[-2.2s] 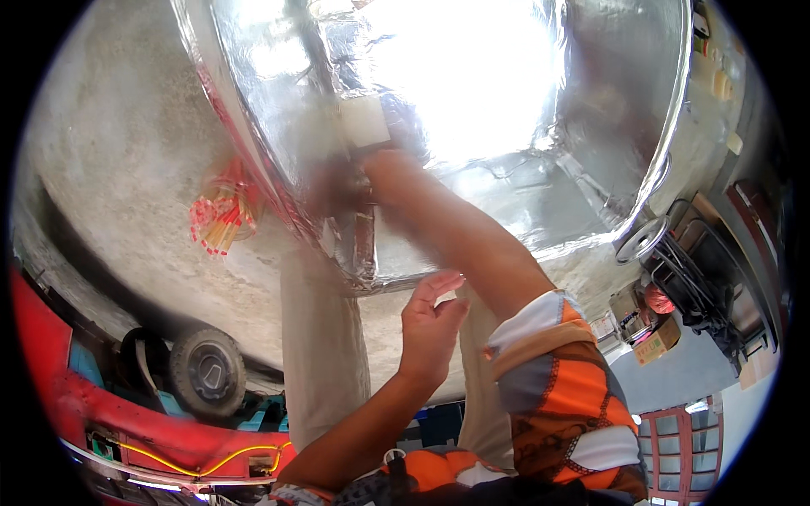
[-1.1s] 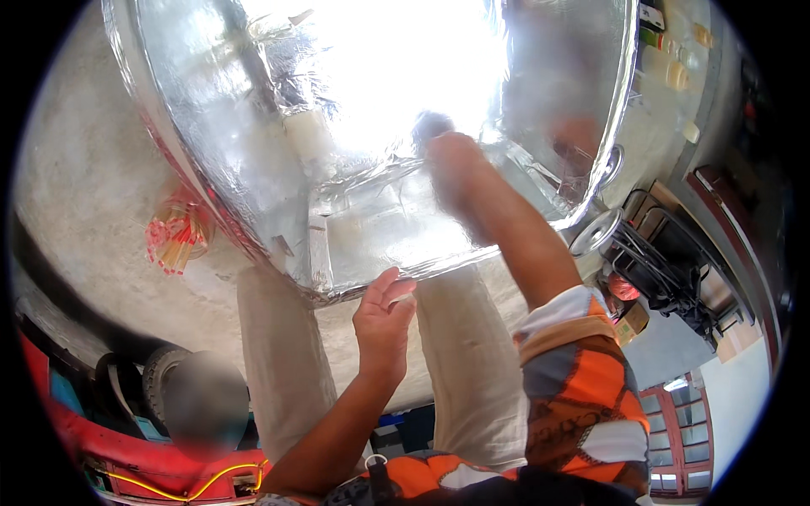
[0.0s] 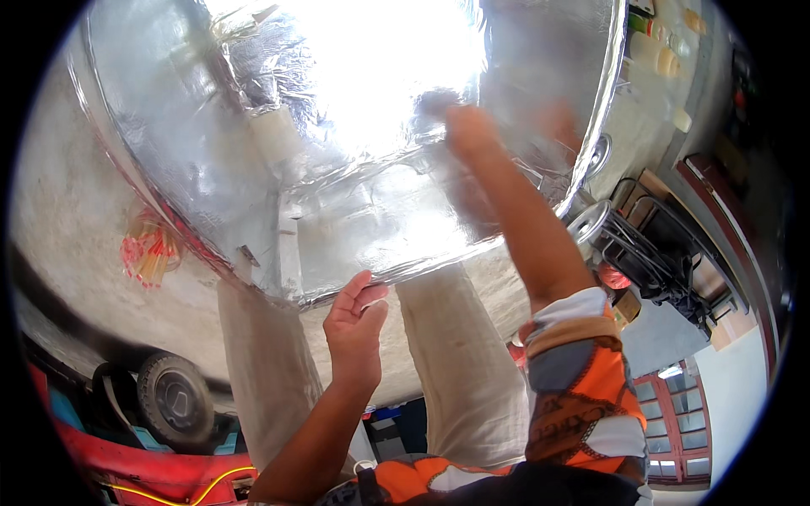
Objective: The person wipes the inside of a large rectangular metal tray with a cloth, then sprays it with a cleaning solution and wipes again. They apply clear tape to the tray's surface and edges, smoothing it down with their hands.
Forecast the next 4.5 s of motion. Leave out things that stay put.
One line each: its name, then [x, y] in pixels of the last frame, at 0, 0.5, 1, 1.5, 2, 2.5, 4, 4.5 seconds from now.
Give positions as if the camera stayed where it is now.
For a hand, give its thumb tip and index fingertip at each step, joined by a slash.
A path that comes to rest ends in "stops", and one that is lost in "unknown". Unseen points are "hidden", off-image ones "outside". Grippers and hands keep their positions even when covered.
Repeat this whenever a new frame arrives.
small crumpled tissue wad: [439, 106] [384, 126] [462, 223] [597, 298] [624, 275] [611, 327] [414, 474] hidden
left hand: [384, 307]/[370, 276] [386, 306]/[369, 273] [376, 309]/[366, 278] [390, 347]/[382, 316] [479, 402]/[469, 378] [423, 447]/[414, 434] [460, 419]/[456, 414] [451, 432]/[449, 429]
right hand: [452, 127]/[445, 124] [388, 154]/[386, 156] [445, 206]/[439, 200] [581, 286]/[583, 286] [611, 265]/[613, 263] [606, 304]/[606, 301] [398, 460]/[399, 457] [408, 458]/[410, 453]

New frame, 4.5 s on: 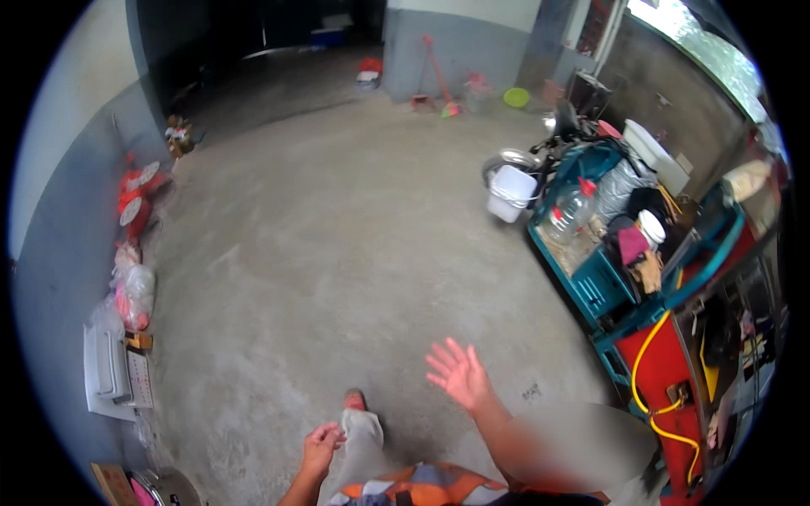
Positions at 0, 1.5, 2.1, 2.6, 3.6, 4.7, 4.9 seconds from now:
roll of clear yellowish tape: hidden hidden [361, 89] [361, 89] [346, 67] [297, 59] [293, 60]
left hand: [336, 432]/[337, 426] [330, 88]/[338, 93] [306, 85]/[308, 87] [318, 86]/[319, 87] [339, 73]/[341, 73] [297, 56]/[294, 54] [293, 58]/[290, 56]
right hand: [470, 350]/[450, 344] [345, 75]/[337, 75] [344, 59]/[340, 63] [362, 78]/[363, 79] [347, 67]/[345, 66] [301, 56]/[297, 60] [296, 56]/[292, 60]

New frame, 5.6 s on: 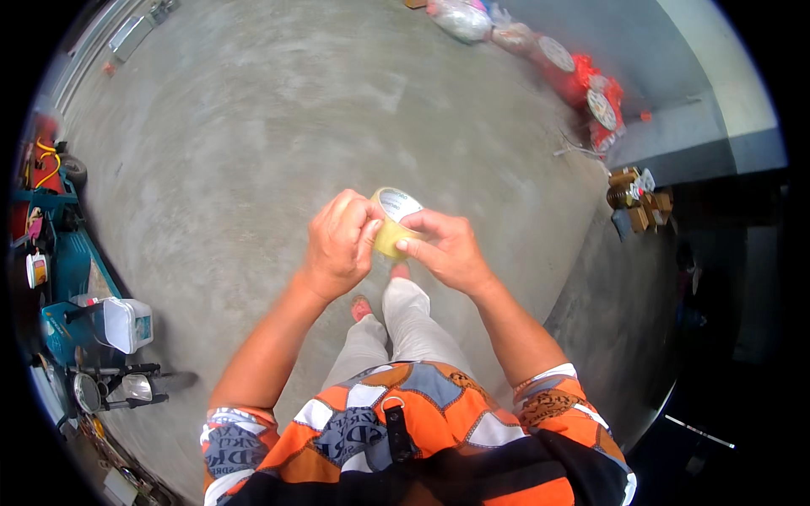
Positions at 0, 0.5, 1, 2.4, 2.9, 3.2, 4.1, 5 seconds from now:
roll of clear yellowish tape: [395, 223] [334, 113] [239, 66] [133, 22] [136, 9] [130, 11] [106, 41] [78, 86]
left hand: [375, 220]/[375, 218] [307, 106]/[307, 90] [222, 65]/[220, 64] [108, 31]/[108, 32] [108, 20]/[108, 20] [104, 22]/[103, 22] [81, 63]/[81, 63] [64, 139]/[65, 140]
right hand: [404, 245]/[401, 227] [345, 121]/[345, 114] [243, 73]/[247, 68] [128, 21]/[131, 22] [134, 7]/[134, 8] [127, 11]/[127, 12] [101, 45]/[101, 46] [74, 92]/[74, 92]

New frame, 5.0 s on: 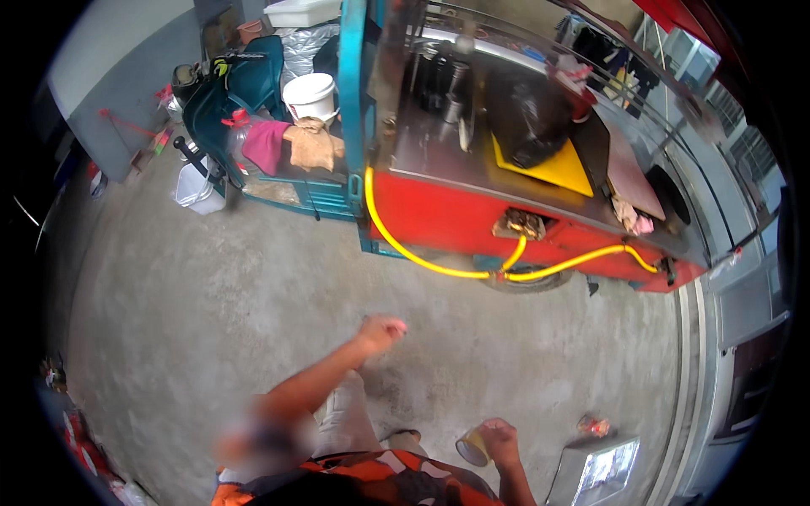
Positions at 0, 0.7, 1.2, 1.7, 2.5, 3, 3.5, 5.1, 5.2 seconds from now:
roll of clear yellowish tape: [475, 447] [461, 434] [470, 504] outside outside outside outside outside outside
magenta and black cloth: [265, 144] [286, 146] [374, 348] [567, 453] [630, 476] [617, 459] [573, 479] [609, 479] [609, 480]
left hand: [402, 329]/[406, 328] [272, 150]/[270, 139] [374, 334]/[371, 330] [574, 440]/[573, 438] [629, 471]/[630, 469] [610, 454]/[613, 455] [576, 472]/[575, 475] [602, 481]/[603, 480] [602, 482]/[603, 481]
right hand: [486, 430]/[486, 431] [469, 419]/[471, 419] [485, 496]/[483, 495] outside outside outside stops

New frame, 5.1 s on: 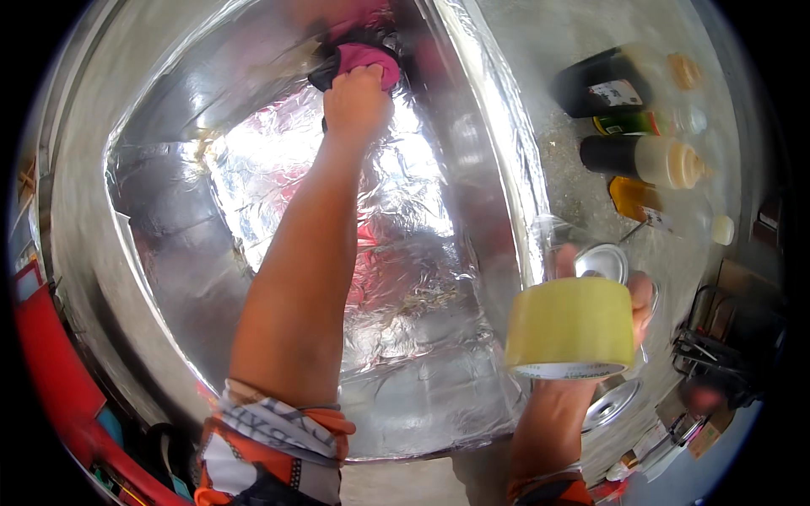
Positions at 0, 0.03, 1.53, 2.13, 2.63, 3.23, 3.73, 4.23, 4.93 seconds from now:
roll of clear yellowish tape: [571, 329] [571, 328] [569, 314] [569, 304] [569, 308] [567, 305] [565, 300] [525, 323] [517, 333]
magenta and black cloth: [362, 67] [365, 65] [446, 336] [401, 234] [336, 354] [406, 346] [305, 325] [386, 348] [379, 347]
left hand: [381, 94]/[379, 81] [384, 90]/[384, 77] [459, 362]/[472, 351] [407, 246]/[401, 223] [343, 357]/[349, 354] [407, 366]/[416, 359] [314, 359]/[313, 360] [398, 371]/[409, 361] [369, 377]/[373, 366]
right hand: [649, 295]/[625, 315] [651, 300]/[625, 320] [644, 306]/[622, 320] [648, 304]/[614, 325] [644, 310]/[609, 297] [641, 311]/[602, 296] [630, 303]/[587, 322] [609, 339]/[547, 341] [616, 342]/[555, 356]

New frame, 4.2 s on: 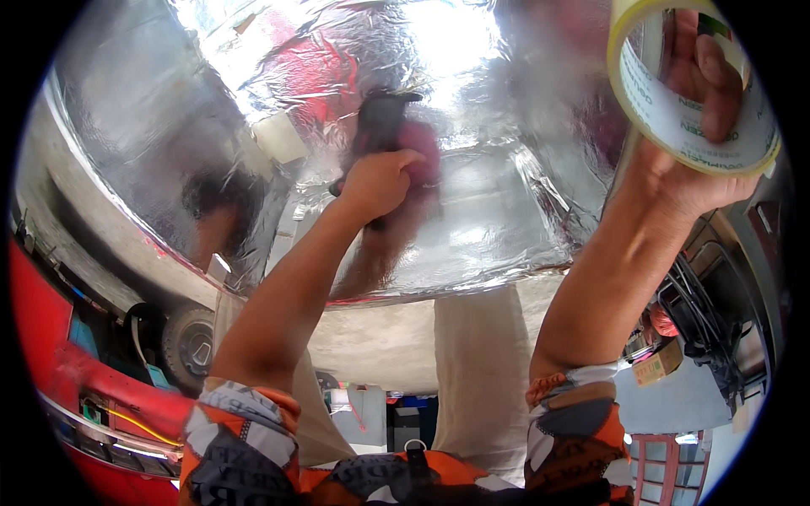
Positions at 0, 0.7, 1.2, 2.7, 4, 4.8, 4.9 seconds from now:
roll of clear yellowish tape: [692, 78] [678, 89] [676, 89] [587, 57] [540, 29] [535, 349] [528, 345]
magenta and black cloth: [390, 142] [380, 140] [489, 126] [311, 210] [353, 285] [364, 389] [355, 349]
left hand: [404, 172]/[418, 162] [364, 180]/[369, 167] [479, 155]/[491, 147] [345, 226]/[347, 224] [345, 297]/[359, 292] [367, 367]/[368, 355] [337, 317]/[334, 299]

